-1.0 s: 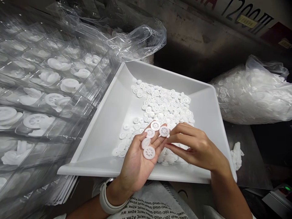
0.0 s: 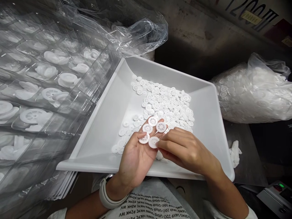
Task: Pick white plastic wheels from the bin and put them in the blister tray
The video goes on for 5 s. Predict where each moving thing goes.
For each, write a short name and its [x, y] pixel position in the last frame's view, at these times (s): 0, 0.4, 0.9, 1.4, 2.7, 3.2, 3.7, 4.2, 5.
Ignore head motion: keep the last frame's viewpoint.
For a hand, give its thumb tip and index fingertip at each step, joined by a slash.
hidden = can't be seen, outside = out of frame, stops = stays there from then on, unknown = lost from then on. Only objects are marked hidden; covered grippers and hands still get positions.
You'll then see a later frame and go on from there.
white plastic wheel: [154, 142] [157, 139] [157, 141] [157, 141] [173, 136] hidden hidden hidden hidden
left hand: [149, 130]/[153, 116] [149, 129]/[152, 114] [149, 129]/[152, 113] [148, 131]/[150, 115] [147, 132]/[152, 116] [147, 133]/[153, 117] [147, 130]/[155, 116] [143, 130]/[149, 112] [142, 128]/[151, 112]
right hand: [162, 148]/[158, 148] [164, 144]/[163, 147] [163, 148]/[163, 139] [166, 148]/[166, 137] [170, 146]/[171, 134] [163, 147]/[163, 148] [159, 143]/[158, 147] [163, 141]/[161, 147] [164, 141]/[160, 146]

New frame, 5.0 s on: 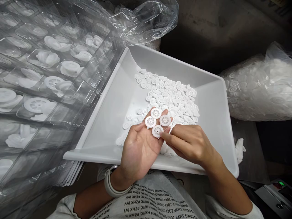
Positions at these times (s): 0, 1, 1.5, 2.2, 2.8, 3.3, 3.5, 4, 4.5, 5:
handful of white plastic wheels: [157, 122] [158, 123] [158, 122] [155, 122] [162, 124] [165, 125] [164, 125] [182, 140] [182, 141] [185, 142]
left hand: [148, 121]/[156, 105] [151, 120]/[158, 105] [150, 121]/[156, 109] [148, 121]/[154, 109] [155, 123]/[163, 108] [159, 125]/[167, 110] [158, 124]/[166, 109] [192, 151]/[197, 125] [181, 145]/[179, 116] [175, 144]/[181, 120]
right hand: [170, 135]/[166, 140] [168, 130]/[168, 117] [189, 114]/[185, 106] unknown

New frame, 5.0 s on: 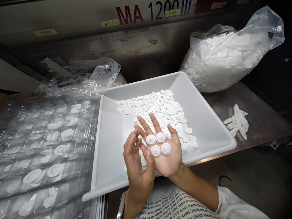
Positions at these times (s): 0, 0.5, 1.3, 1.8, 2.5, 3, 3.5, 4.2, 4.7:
left hand: [151, 150]/[136, 134] [153, 155]/[143, 138] [150, 148]/[142, 134] unknown
right hand: [168, 124]/[151, 113] [172, 123]/[152, 113] [168, 124]/[151, 115] [137, 155]/[121, 144] [152, 157]/[141, 146] [150, 158]/[141, 153] [150, 157]/[146, 159] [150, 158]/[149, 162] [151, 157]/[149, 161]

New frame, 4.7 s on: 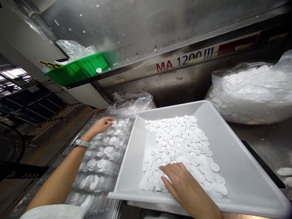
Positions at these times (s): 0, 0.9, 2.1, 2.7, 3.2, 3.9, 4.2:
handful of white plastic wheels: hidden hidden hidden hidden hidden [195, 181] [170, 165]
right hand: [166, 178]/[164, 181] [165, 178]/[160, 177] [166, 178]/[162, 179] [167, 179]/[161, 175] [190, 174]/[184, 157] [192, 184]/[196, 182] [167, 169]/[165, 165]

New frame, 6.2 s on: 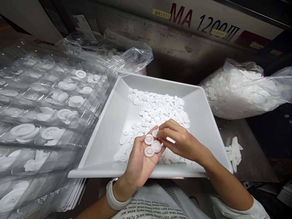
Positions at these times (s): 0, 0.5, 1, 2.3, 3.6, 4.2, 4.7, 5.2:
white plastic wheel: [156, 133] [156, 133] [153, 132] [150, 131] [159, 134] [174, 124] hidden hidden
left hand: [149, 133]/[156, 125] [152, 136]/[157, 126] [150, 136]/[152, 124] [147, 135]/[151, 125] [150, 135]/[152, 125] [149, 134]/[155, 125] [143, 133]/[154, 124] [143, 132]/[154, 124]
right hand: [163, 138]/[159, 140] [164, 138]/[160, 140] [157, 152]/[157, 144] [166, 137]/[160, 134] [164, 139]/[161, 128] [176, 122]/[170, 122] [169, 132]/[157, 133] [158, 148]/[154, 139]

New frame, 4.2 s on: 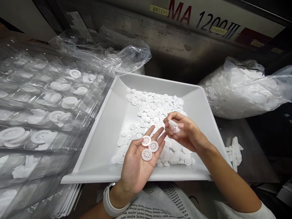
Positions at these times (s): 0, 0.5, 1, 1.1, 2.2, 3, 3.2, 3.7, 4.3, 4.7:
handful of white plastic wheels: [149, 147] [148, 148] [148, 147] [150, 145] [148, 143] [150, 139] [151, 139] [151, 139] [156, 141] [156, 142]
left hand: [147, 136]/[154, 126] [141, 135]/[152, 126] [141, 135]/[152, 125] [143, 136]/[153, 126] [144, 137]/[154, 126] [144, 135]/[152, 125] [145, 135]/[153, 124] [148, 136]/[155, 126] [153, 137]/[162, 127] [152, 138]/[160, 129]
right hand: [175, 124]/[169, 124] [168, 134]/[156, 136] [157, 151]/[152, 142] [159, 144]/[155, 135] [156, 154]/[151, 153] [163, 142]/[161, 142] [165, 131]/[160, 133] [168, 126]/[162, 122] [157, 141]/[156, 132] [153, 152]/[155, 133]

